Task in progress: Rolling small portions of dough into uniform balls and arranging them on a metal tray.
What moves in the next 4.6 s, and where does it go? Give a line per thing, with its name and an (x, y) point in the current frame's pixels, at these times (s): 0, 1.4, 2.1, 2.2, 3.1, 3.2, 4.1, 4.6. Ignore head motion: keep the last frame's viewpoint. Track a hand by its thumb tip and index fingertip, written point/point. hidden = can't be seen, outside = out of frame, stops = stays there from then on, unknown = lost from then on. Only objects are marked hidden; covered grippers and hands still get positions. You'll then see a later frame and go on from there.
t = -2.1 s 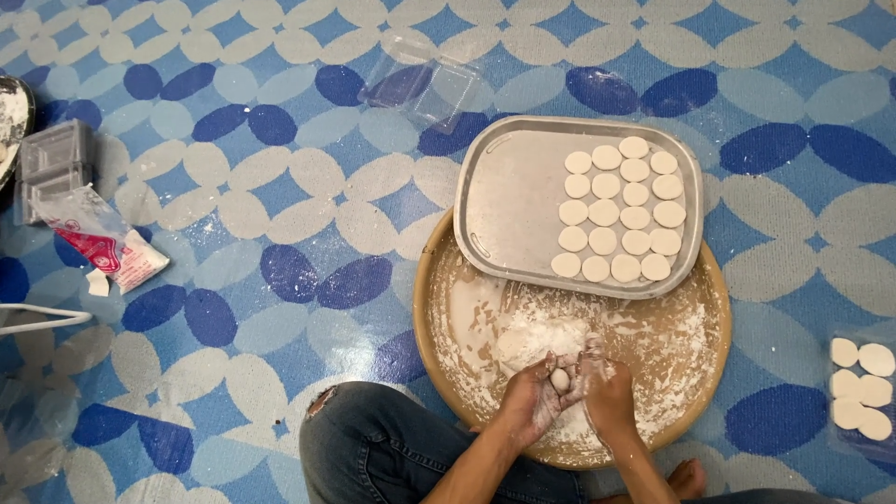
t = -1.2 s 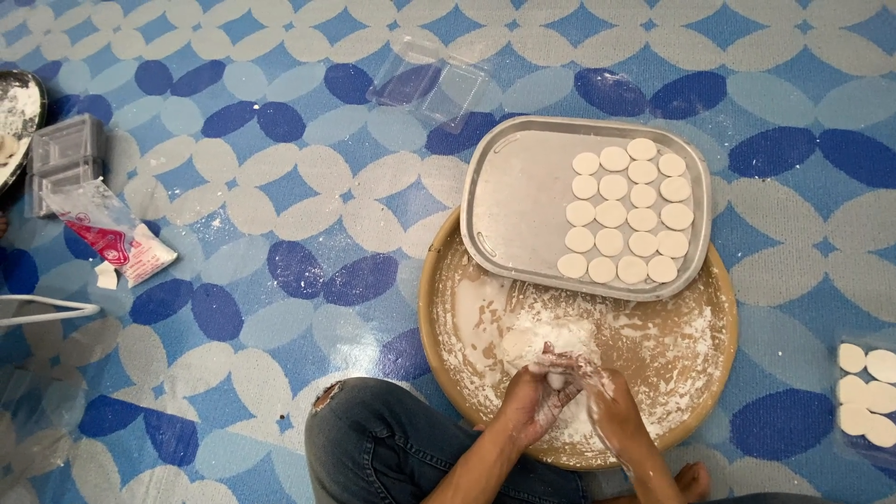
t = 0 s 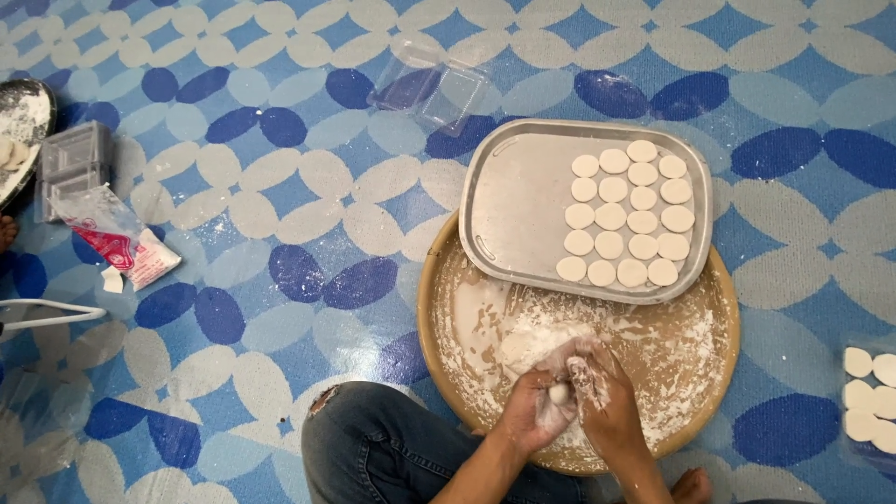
small white dough piece: (559, 393) (535, 396) (567, 383) (553, 362) (564, 363) (568, 367) (561, 366) (562, 362)
left hand: (561, 368)/(580, 348) (496, 336)/(552, 326) (557, 377)/(565, 373) (546, 364)/(551, 361) (560, 376)/(557, 348) (561, 381)/(556, 348) (552, 381)/(540, 340) (557, 385)/(547, 348)
right hand: (574, 389)/(574, 353) (547, 395)/(551, 339) (605, 371)/(612, 340) (581, 388)/(586, 354) (584, 392)/(603, 353) (582, 392)/(590, 355) (571, 387)/(579, 353) (583, 377)/(585, 353)

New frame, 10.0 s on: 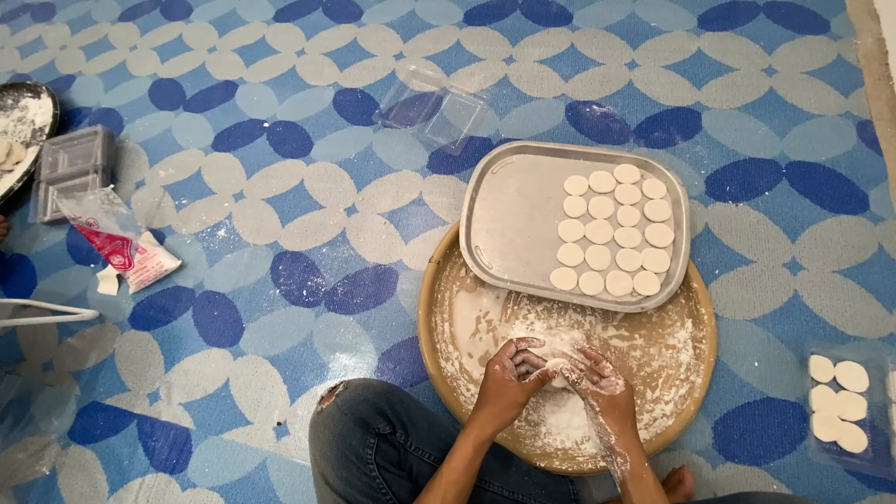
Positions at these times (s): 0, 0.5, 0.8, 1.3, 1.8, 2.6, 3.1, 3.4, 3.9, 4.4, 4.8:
left hand: (554, 375)/(542, 352) (544, 367)/(541, 348) (558, 385)/(552, 382) (553, 376)/(550, 374) (551, 376)/(548, 367) stops

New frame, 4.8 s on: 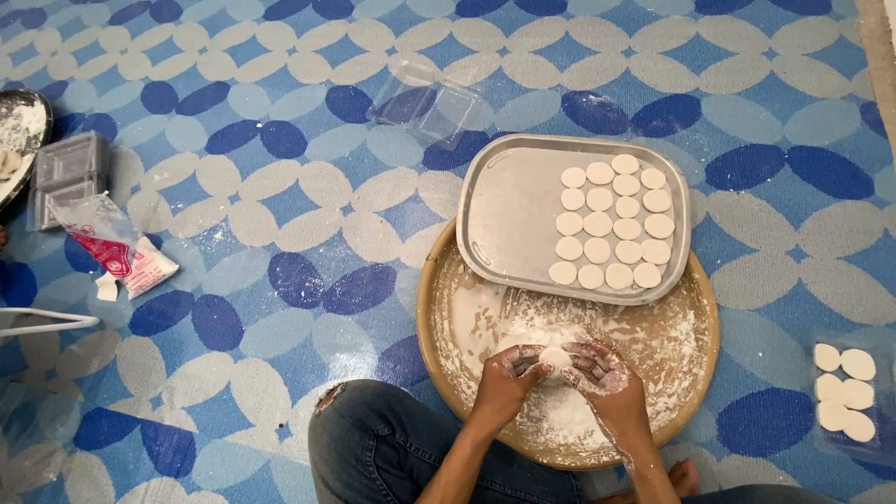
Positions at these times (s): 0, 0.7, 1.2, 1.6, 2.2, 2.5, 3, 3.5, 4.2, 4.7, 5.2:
left hand: (547, 372)/(544, 363) (554, 386)/(554, 380) (552, 380)/(554, 380) (543, 365)/(535, 369) (547, 372)/(542, 374) (547, 375)/(543, 373) (548, 389)/(543, 362) (548, 382)/(544, 373) (547, 381)/(544, 373) (545, 383)/(543, 360) (545, 375)/(543, 370)
right hand: (573, 384)/(585, 343) (579, 388)/(578, 363) (571, 385)/(572, 364) (564, 386)/(571, 354) (575, 391)/(575, 357) (572, 387)/(575, 362) (567, 385)/(572, 352) (572, 390)/(573, 365) (567, 387)/(576, 350) (562, 389)/(566, 358) (571, 384)/(581, 345)

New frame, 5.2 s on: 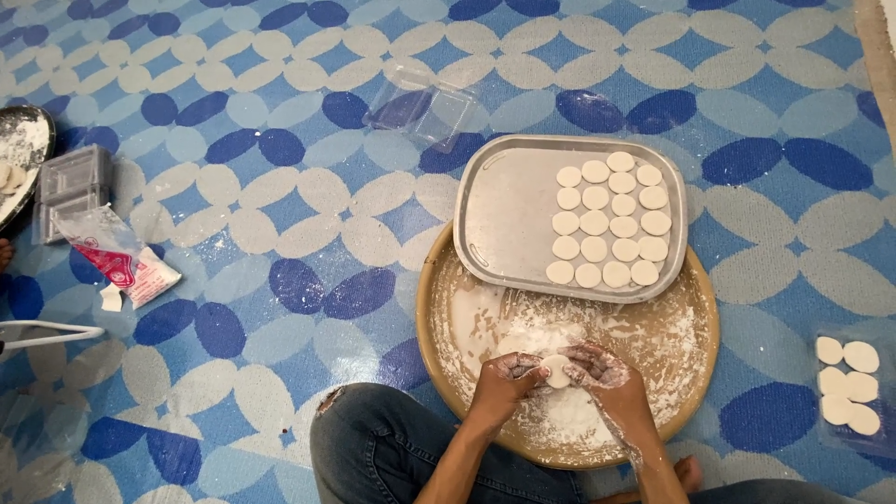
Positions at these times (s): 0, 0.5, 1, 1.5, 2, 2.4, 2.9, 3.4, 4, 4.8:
small white dough piece: (556, 370) (555, 372) (562, 374) (579, 374) (575, 363) (570, 362) (573, 371) (574, 368) (576, 362) (579, 205)
left hand: (545, 376)/(543, 372) (548, 375)/(543, 370) (549, 376)/(547, 374) (549, 376)/(550, 373) (538, 362)/(539, 361) (532, 366)/(533, 367) (537, 377)/(533, 355) (550, 381)/(547, 369) (546, 369)/(546, 363) (549, 201)/(554, 216)
right hand: (572, 385)/(582, 345) (566, 382)/(569, 351) (564, 376)/(563, 344) (568, 372)/(566, 336) (558, 372)/(561, 343) (558, 367)/(558, 346) (569, 368)/(561, 354) (555, 375)/(558, 346) (555, 367)/(558, 349) (579, 211)/(577, 208)

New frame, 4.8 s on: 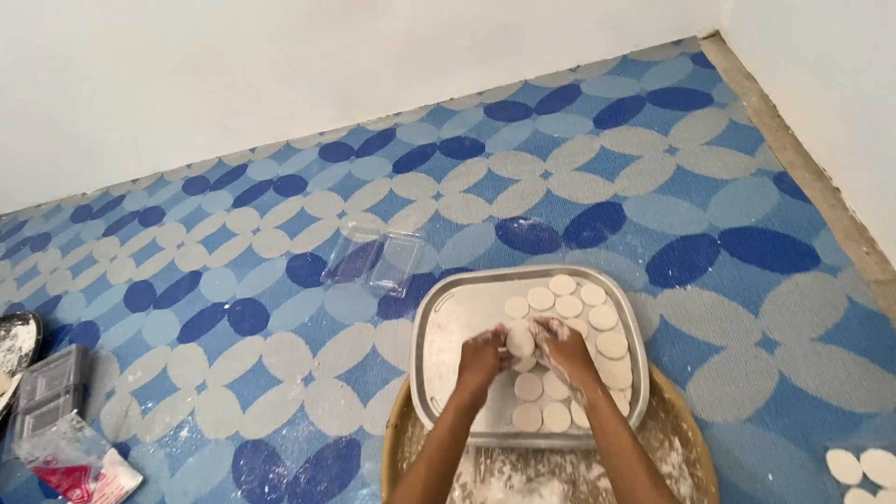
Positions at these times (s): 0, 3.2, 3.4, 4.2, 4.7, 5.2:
small white dough piece: (519, 340) (540, 290) stops
left hand: (498, 329)/(509, 341) outside outside outside outside outside

